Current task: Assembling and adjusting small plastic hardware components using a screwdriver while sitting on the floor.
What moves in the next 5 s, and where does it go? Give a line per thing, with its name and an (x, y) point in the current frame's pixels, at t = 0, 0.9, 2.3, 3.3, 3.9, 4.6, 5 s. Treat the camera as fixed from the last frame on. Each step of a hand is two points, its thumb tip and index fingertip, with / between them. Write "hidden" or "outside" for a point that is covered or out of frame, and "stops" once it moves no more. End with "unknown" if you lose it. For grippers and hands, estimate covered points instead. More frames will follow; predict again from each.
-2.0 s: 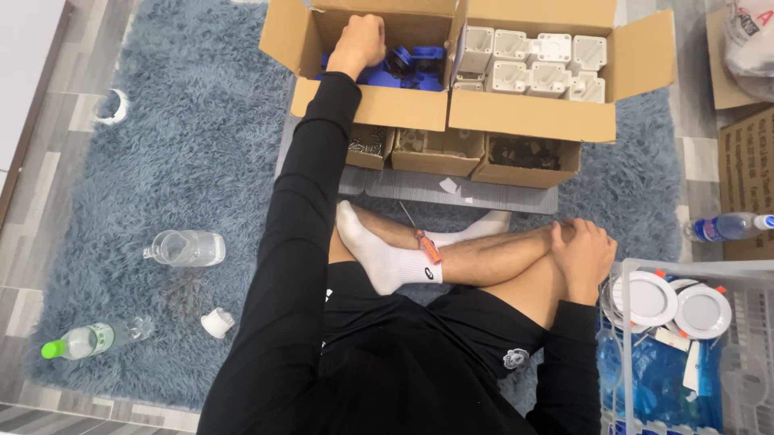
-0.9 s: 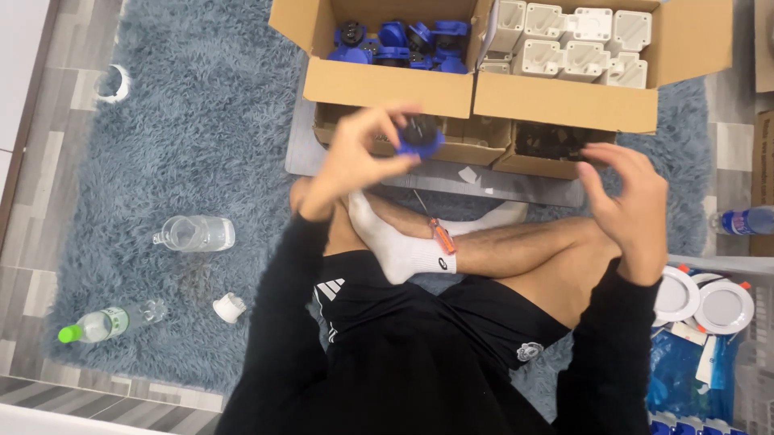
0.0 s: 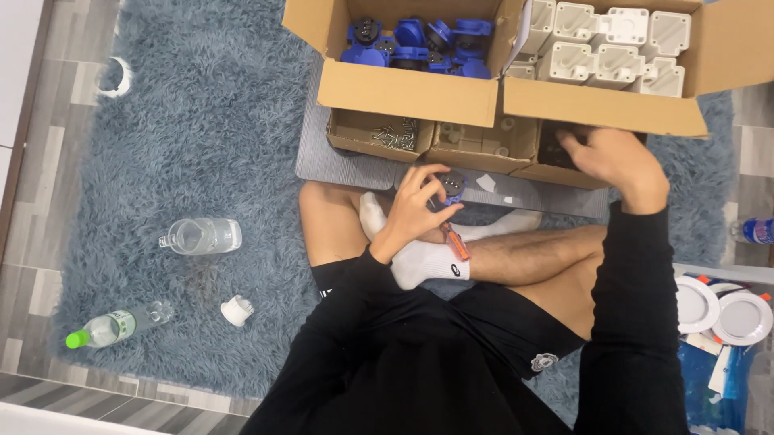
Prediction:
blue and black socket with flip lid: (449, 188) (447, 176) (454, 168) (454, 168) (454, 185) (452, 190) (447, 187)
black square gasket: hidden (565, 152) (455, 205) stops
left hand: (457, 207)/(440, 204) (462, 208)/(442, 201) (436, 203)/(444, 206) (441, 191)/(447, 193) (444, 200)/(445, 201) (446, 214)/(440, 209) (451, 216)/(440, 180)
right hand: (569, 140)/(569, 140) (581, 166)/(588, 152) (468, 214)/(469, 210) (467, 197)/(466, 194) (467, 203)/(466, 201) (467, 208)/(465, 208) (469, 206)/(460, 207)

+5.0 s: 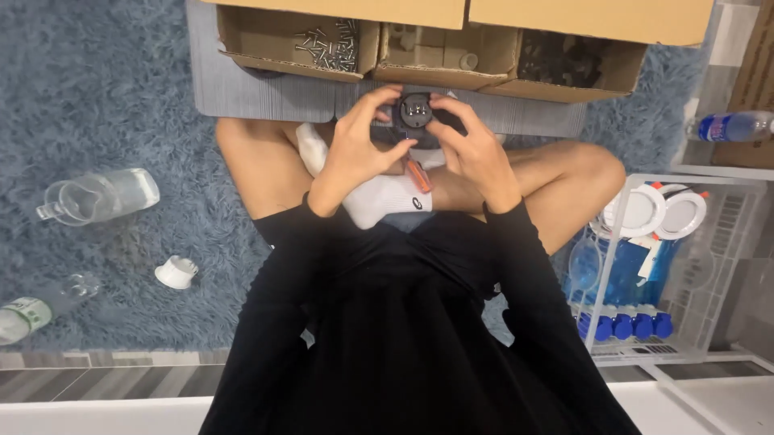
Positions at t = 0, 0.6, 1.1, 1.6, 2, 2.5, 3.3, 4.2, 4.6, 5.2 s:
blue and black socket with flip lid: (415, 114) (417, 115) (423, 126) (430, 142) (432, 146) (415, 163) (370, 179) (416, 209) (416, 205) (407, 209)
black square gasket: (415, 123) (416, 124) (417, 129) (421, 141) (423, 142) (410, 149) (373, 157) hidden hidden hidden
white plastic housing box: hidden hidden hidden hidden hidden outside outside (423, 175) (431, 192) (426, 190)
left hand: (416, 139)/(400, 93) (413, 146)/(400, 94) (412, 151)/(394, 102) (418, 164)/(398, 113) (421, 166)/(402, 113) (418, 177)/(395, 138) (378, 187)/(354, 140) (411, 214)/(402, 144) (411, 216)/(416, 166) (405, 202)/(392, 121)
right hand: (437, 127)/(427, 127) (438, 139)/(430, 131) (451, 116)/(450, 105) (445, 128)/(446, 121) (446, 129)/(445, 122) (496, 70)/(500, 65) outside (398, 212)/(418, 140) (404, 215)/(417, 140) (397, 208)/(412, 158)

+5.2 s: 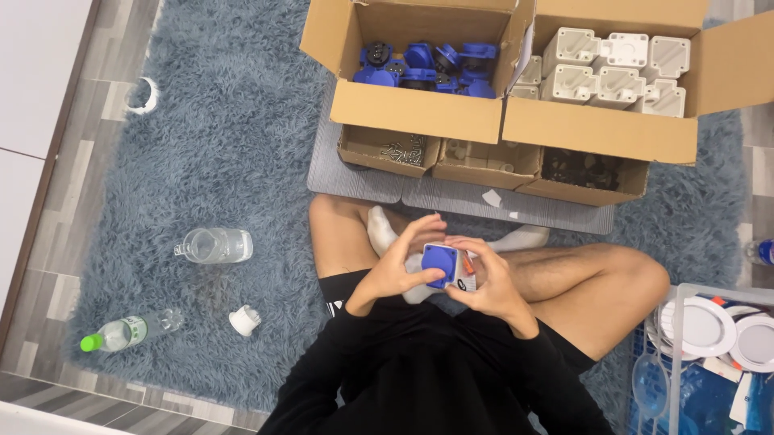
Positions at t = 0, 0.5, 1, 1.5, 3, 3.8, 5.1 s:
blue and black socket with flip lid: (439, 265) (419, 258) (414, 261) (412, 259) (422, 258) (443, 282) (454, 208)
white plastic housing box: (460, 266) (423, 241) (423, 246) (420, 245) (431, 242) (442, 262) (451, 222)
orange-handled screwdriver: (467, 262) (467, 262) (467, 262) (467, 262) hidden hidden (452, 248)
left hand: (443, 278)/(437, 216) (433, 262)/(427, 227) (431, 263)/(424, 230) (432, 263)/(423, 228) (432, 254)/(418, 231) (463, 289)/(438, 245) (466, 229)/(451, 190)
right hand: (438, 287)/(451, 244) (468, 210)/(473, 181) (462, 143)/(480, 161) (452, 147)/(472, 168) (452, 261)/(452, 252) (464, 238)/(448, 259) (460, 275)/(451, 262)

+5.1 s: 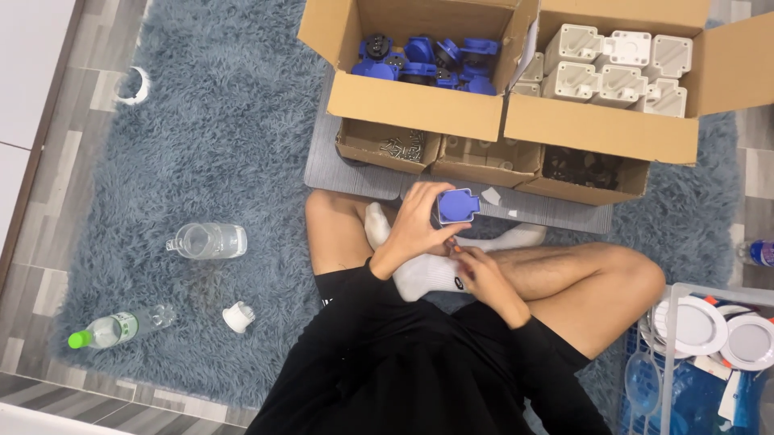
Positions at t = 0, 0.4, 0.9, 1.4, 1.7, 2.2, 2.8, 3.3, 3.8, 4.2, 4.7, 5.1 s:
blue and black socket with flip lid: (457, 205) (457, 197) (463, 192) stops
white plastic housing box: (453, 220) (451, 210) (454, 203) (454, 203) (454, 203) (454, 203) (454, 203) (454, 203) (454, 203) (454, 203) (461, 204) (461, 204)
orange-handled screwdriver: (452, 245) (527, 253) (574, 229) (456, 152) (460, 153) (493, 169) (534, 216) (535, 226) (530, 228) (594, 186) (539, 137) (532, 135)
small metal screw: hidden hidden hidden hidden hidden (416, 145) (411, 204) (420, 215) (421, 221) (469, 221) (485, 169) hidden
left hand: (468, 227)/(454, 187) (466, 221)/(447, 179) (457, 217)/(430, 181) (456, 216)/(435, 190) (455, 216)/(436, 189) (444, 214)/(426, 186) (410, 213)/(409, 188) (418, 226)/(415, 214) (415, 222)/(417, 218) (463, 241)/(461, 211) (483, 204)/(466, 182) (477, 206)/(465, 183)
right hand: (459, 273)/(450, 259) (524, 269)/(534, 250) (618, 247)/(648, 234) (459, 159)/(472, 148) (465, 158)/(478, 147) (514, 179)/(529, 170) (582, 221)/(593, 212) (582, 228)/(591, 221) (549, 233)/(576, 218) (611, 179)/(690, 134) (545, 125)/(574, 99) (528, 130)/(563, 88)

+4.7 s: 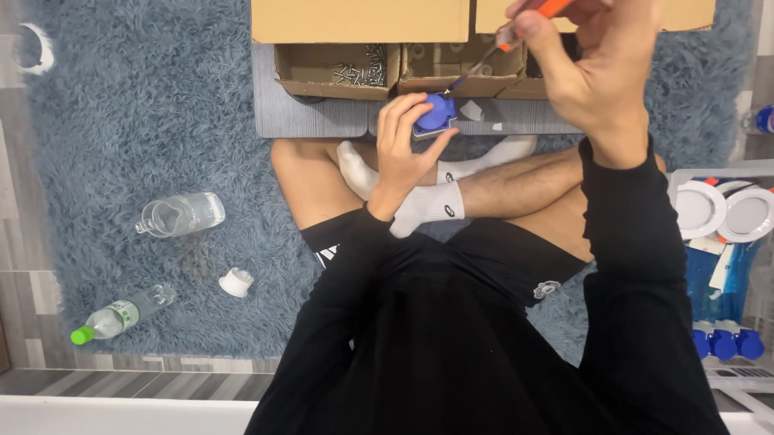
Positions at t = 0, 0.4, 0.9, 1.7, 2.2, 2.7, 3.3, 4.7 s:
orange-handled screwdriver: (510, 39) (501, 37) (491, 31) (480, 35) (487, 27) (486, 34) (493, 33) (488, 45)
right hand: (518, 17)/outside (495, 29)/outside (464, 36)/outside (465, 57)/outside (435, 11)/outside (495, 63)/outside (448, 21)/outside (505, 74)/outside

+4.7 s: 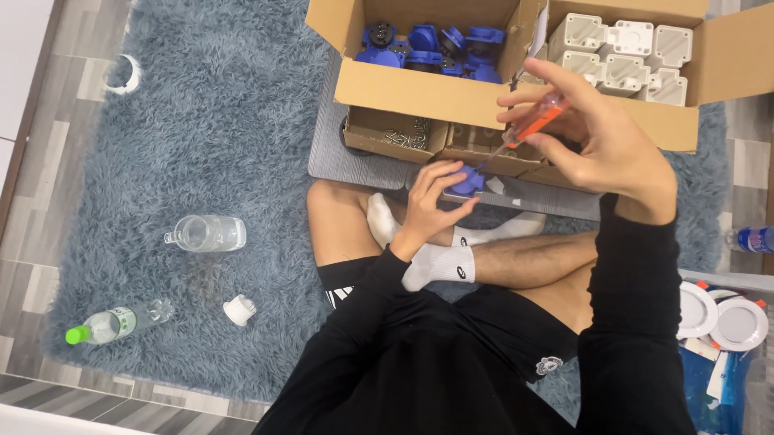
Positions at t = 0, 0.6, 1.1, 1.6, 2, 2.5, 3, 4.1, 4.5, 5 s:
right hand: (533, 151)/(528, 69) (491, 115)/(549, 65) (531, 155)/(534, 74) (493, 116)/(534, 68) (534, 146)/(533, 63) (500, 124)/(527, 73) (509, 125)/(521, 66) (488, 126)/(525, 73) (516, 151)/(523, 84) (483, 124)/(526, 77)

